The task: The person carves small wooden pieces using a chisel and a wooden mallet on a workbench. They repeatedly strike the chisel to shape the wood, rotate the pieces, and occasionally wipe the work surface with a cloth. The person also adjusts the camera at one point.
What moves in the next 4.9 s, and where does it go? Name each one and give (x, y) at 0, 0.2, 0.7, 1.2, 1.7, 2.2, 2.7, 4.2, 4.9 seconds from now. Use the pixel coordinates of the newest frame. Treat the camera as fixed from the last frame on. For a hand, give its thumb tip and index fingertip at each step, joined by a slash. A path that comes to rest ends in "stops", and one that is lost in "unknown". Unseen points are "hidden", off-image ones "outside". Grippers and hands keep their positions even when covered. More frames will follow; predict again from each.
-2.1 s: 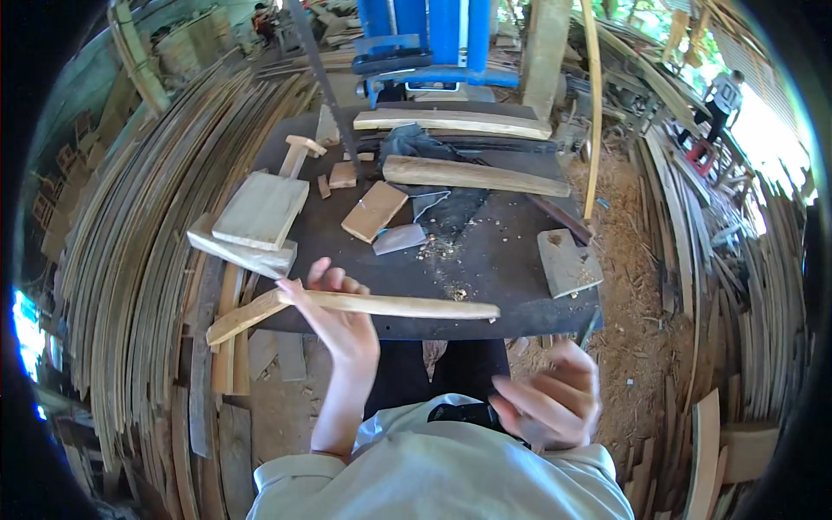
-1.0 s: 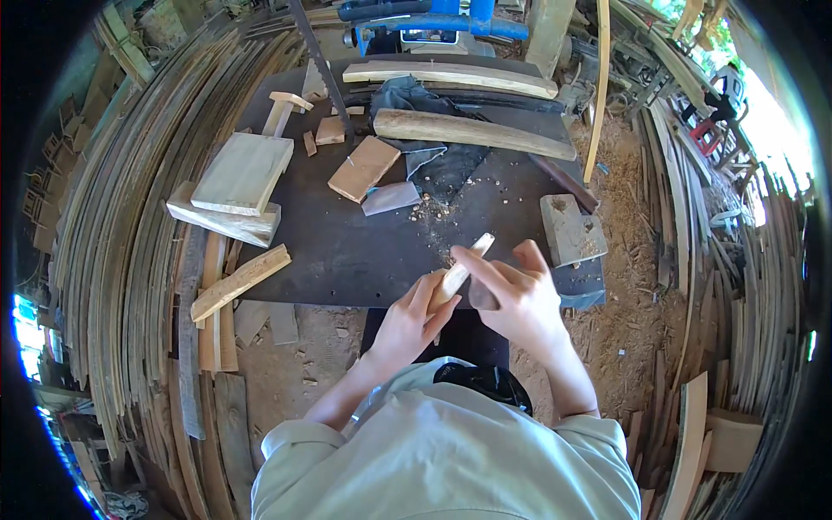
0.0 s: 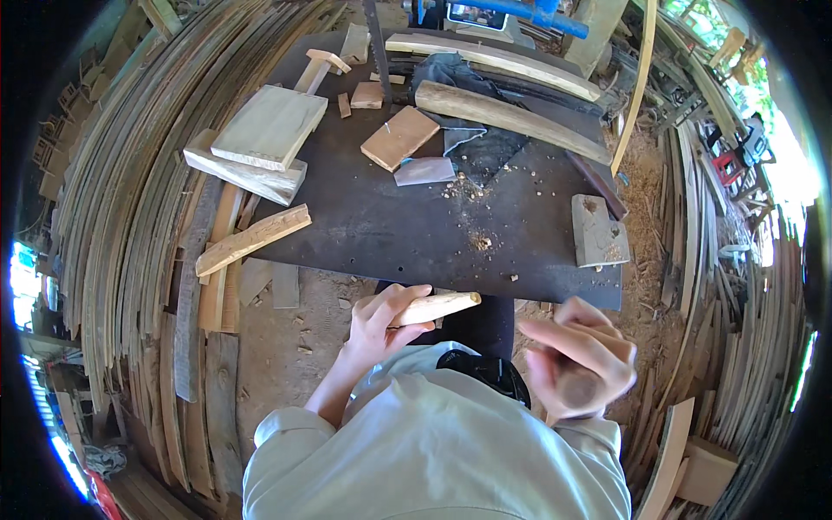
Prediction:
tapered pale wooden stick: (422, 309) (430, 313) (395, 253) (391, 242) stops
wide chisel with wooden handle: (572, 386) (537, 355) (646, 302) (559, 217) (538, 196) (533, 193) (539, 183) (532, 175) (539, 194)
left hand: (434, 327)/(422, 288) (442, 330)/(433, 288) (431, 262)/(434, 220) (425, 248)/(430, 225) (427, 249)/(431, 228) (428, 249)/(432, 228) (428, 248)/(429, 229) (485, 137)/(517, 183) (512, 208)/(527, 238)
right hand: (534, 336)/(537, 311) (499, 319)/(501, 292) (746, 328)/(720, 327) (644, 188)/(636, 204) (615, 155)/(612, 174) (616, 152)/(609, 173) (560, 162)/(562, 173) (529, 143)/(534, 159) (533, 164)/(540, 180)

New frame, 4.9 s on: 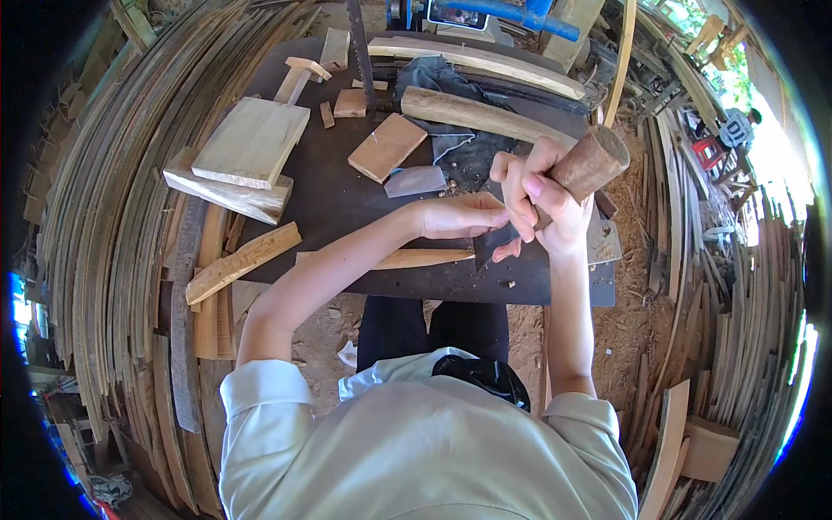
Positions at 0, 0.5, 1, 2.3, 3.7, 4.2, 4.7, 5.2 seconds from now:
wide chisel with wooden handle: (536, 204) (538, 221) (543, 217) (536, 221) (547, 222) (545, 226) (530, 172) (506, 138)
long wooden club mallet: (497, 121) (497, 121) (497, 121) (551, 112) (723, 186) (550, 162) (558, 191) (513, 210)
left hand: (507, 218)/(521, 244) (515, 244)/(511, 265) (521, 244)/(519, 263) (511, 246)/(506, 264) (521, 251)/(514, 269) (517, 254)/(513, 270) (519, 198)/(516, 224) (504, 157)/(500, 185)
right hand: (534, 179)/(539, 193) (628, 214)/(560, 150) (404, 333)/(382, 316) (594, 158)/(601, 121) (709, 282)/(732, 257) (577, 226)/(593, 202) (565, 233)/(593, 216) (505, 226)/(530, 213)

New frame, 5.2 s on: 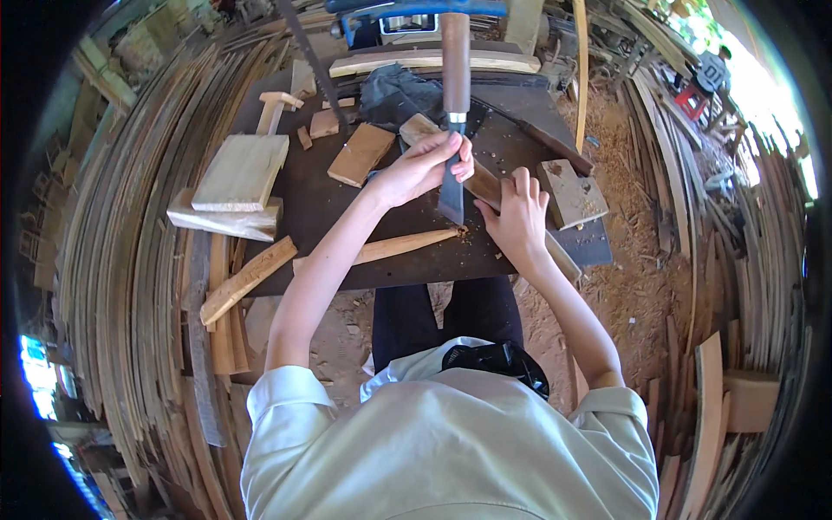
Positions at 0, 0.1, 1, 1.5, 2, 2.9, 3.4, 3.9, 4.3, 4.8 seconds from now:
tapered pale wooden stick: (378, 250) (378, 250) (367, 248) (403, 204) (430, 231) (387, 256) (393, 265) stops
wide chisel with wooden handle: (455, 120) (464, 122) (604, 248) (603, 238) (543, 230) (651, 322) (663, 390) (648, 402) (644, 407) (651, 393)
small pale wood chip: hidden hidden hidden (451, 172) (485, 208) (454, 214) stops
left hand: (456, 137)/(461, 164) (463, 142)/(465, 169) (403, 248)/(386, 232) (396, 225)/(391, 211) (426, 246)/(422, 231) (376, 228)/(407, 241) (385, 229)/(418, 242) stops
right hand: (485, 205)/(505, 188) (483, 199)/(505, 178) (663, 236)/(651, 264) (566, 214)/(558, 201) (499, 215)/(502, 201) (620, 270)/(608, 246) (680, 471)/(681, 465) (665, 483)/(672, 468) (660, 490)/(667, 473) (689, 476)/(677, 457)

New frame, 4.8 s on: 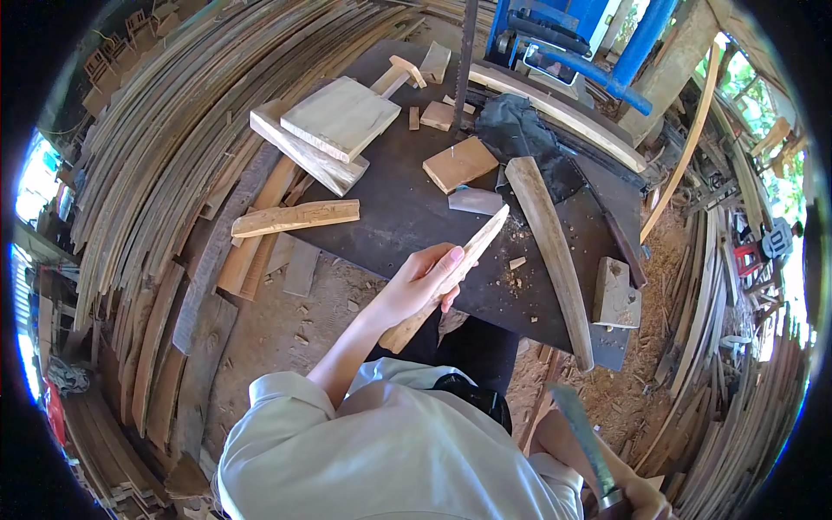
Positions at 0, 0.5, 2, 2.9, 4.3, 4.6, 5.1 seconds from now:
tapered pale wooden stick: (446, 281) (452, 286) (475, 349) (474, 354) (475, 306) (433, 309) (440, 275)
wide chisel with wooden handle: (611, 495) (566, 433) (541, 398) (497, 398) (581, 371) (609, 347) (600, 306)
left hand: (460, 251)/(475, 268) (469, 262)/(483, 269) (470, 330)/(479, 367) (466, 336)/(478, 371) (472, 322)/(476, 291) (427, 333)/(450, 275) (416, 264)/(467, 259)
right hand: outside (526, 414)/(537, 404) (517, 446)/(525, 444) (466, 440)/(480, 437) (593, 430)/(583, 425) (597, 351)/(612, 355) (584, 276)/(591, 295)

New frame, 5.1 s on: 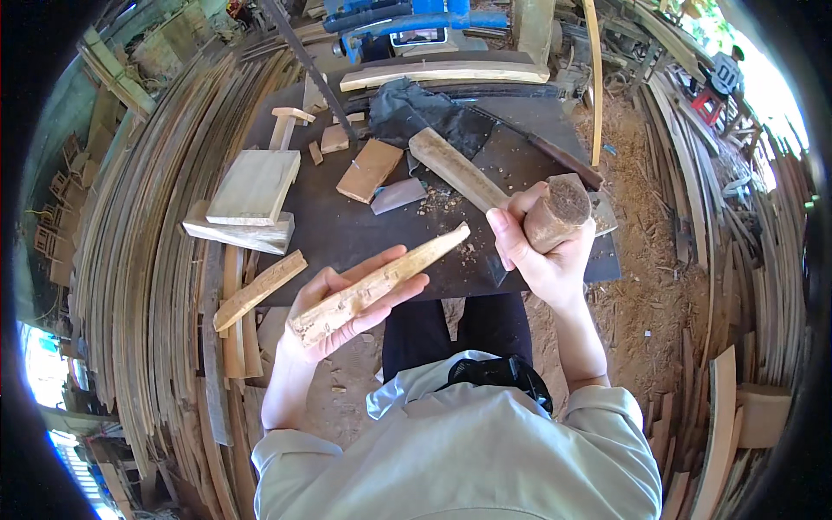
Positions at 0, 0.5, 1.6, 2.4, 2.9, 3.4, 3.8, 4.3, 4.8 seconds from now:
tapered pale wooden stick: (380, 282) (375, 269) (380, 223) (390, 200) (385, 194) (389, 193) (392, 193) stops
wide chisel with wooden handle: (529, 235) (545, 235) (513, 228) (434, 192) (436, 200) (450, 216) (451, 210) (449, 216) (454, 204)
left hand: (350, 284)/(400, 255) (359, 300)/(384, 226) (386, 157)/(372, 140) (342, 123)/(386, 136) (321, 121)/(366, 70) (341, 117)/(386, 74) (345, 116)/(392, 75) unknown
right hand: (495, 216)/(514, 229) (518, 208)/(537, 225) (478, 226)/(493, 202) (398, 152)/(411, 131) (405, 152)/(412, 153) (427, 166)/(432, 178) (424, 183)/(438, 166) (423, 187)/(430, 181) (430, 171)/(442, 172)

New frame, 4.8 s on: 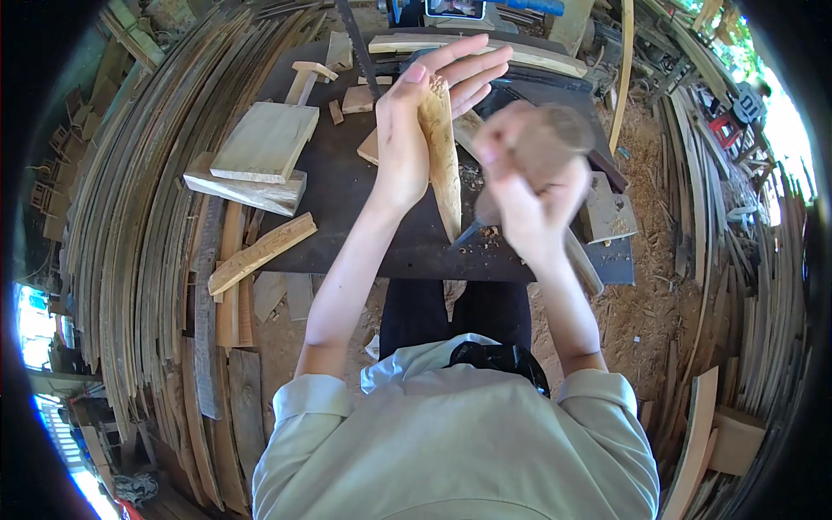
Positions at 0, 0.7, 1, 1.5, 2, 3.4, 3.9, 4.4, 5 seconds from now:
tapered pale wooden stick: (443, 162) (456, 164) (457, 168) (439, 165) (447, 168) (458, 179) (448, 177) (448, 173) (432, 171)
wide chisel with wooden handle: (507, 186) (543, 193) (524, 197) (512, 205) (514, 218) (545, 158) (496, 178) (525, 207) (501, 209)
left hand: (415, 61)/(476, 41) (425, 63)/(474, 81) (414, 57)/(476, 89) (374, 70)/(443, 83) (391, 72)/(455, 85) (412, 95)/(473, 108) (395, 99)/(460, 107) (395, 96)/(460, 107) (373, 92)/(438, 97)
right hand: (487, 147)/(499, 150) (519, 146)/(550, 148) (487, 157)/(516, 153) (478, 172)/(493, 150) (483, 177)/(513, 175) (558, 61)/(553, 62) (488, 113)/(493, 120) (511, 144)/(530, 146) (467, 172)/(489, 149)

